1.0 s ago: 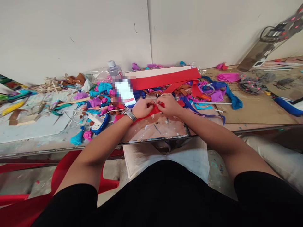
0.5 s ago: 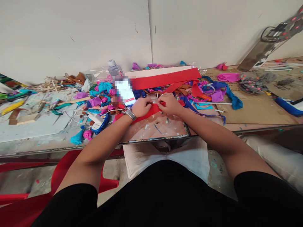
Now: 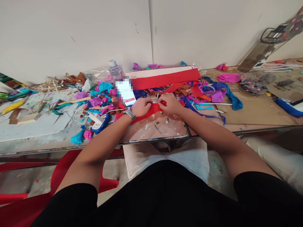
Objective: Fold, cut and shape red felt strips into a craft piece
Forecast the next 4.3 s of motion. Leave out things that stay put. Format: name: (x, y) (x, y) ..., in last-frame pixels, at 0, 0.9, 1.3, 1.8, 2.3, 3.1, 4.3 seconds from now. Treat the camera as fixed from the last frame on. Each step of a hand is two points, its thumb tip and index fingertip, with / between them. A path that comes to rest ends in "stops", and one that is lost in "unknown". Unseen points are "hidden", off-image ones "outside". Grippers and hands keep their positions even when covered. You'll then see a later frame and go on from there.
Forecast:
left hand: (150, 104)/(152, 106) (154, 109)/(154, 110) (155, 107)/(156, 109) (154, 107)/(154, 110) (154, 107)/(152, 111) (154, 107)/(153, 111) (155, 105)/(153, 108)

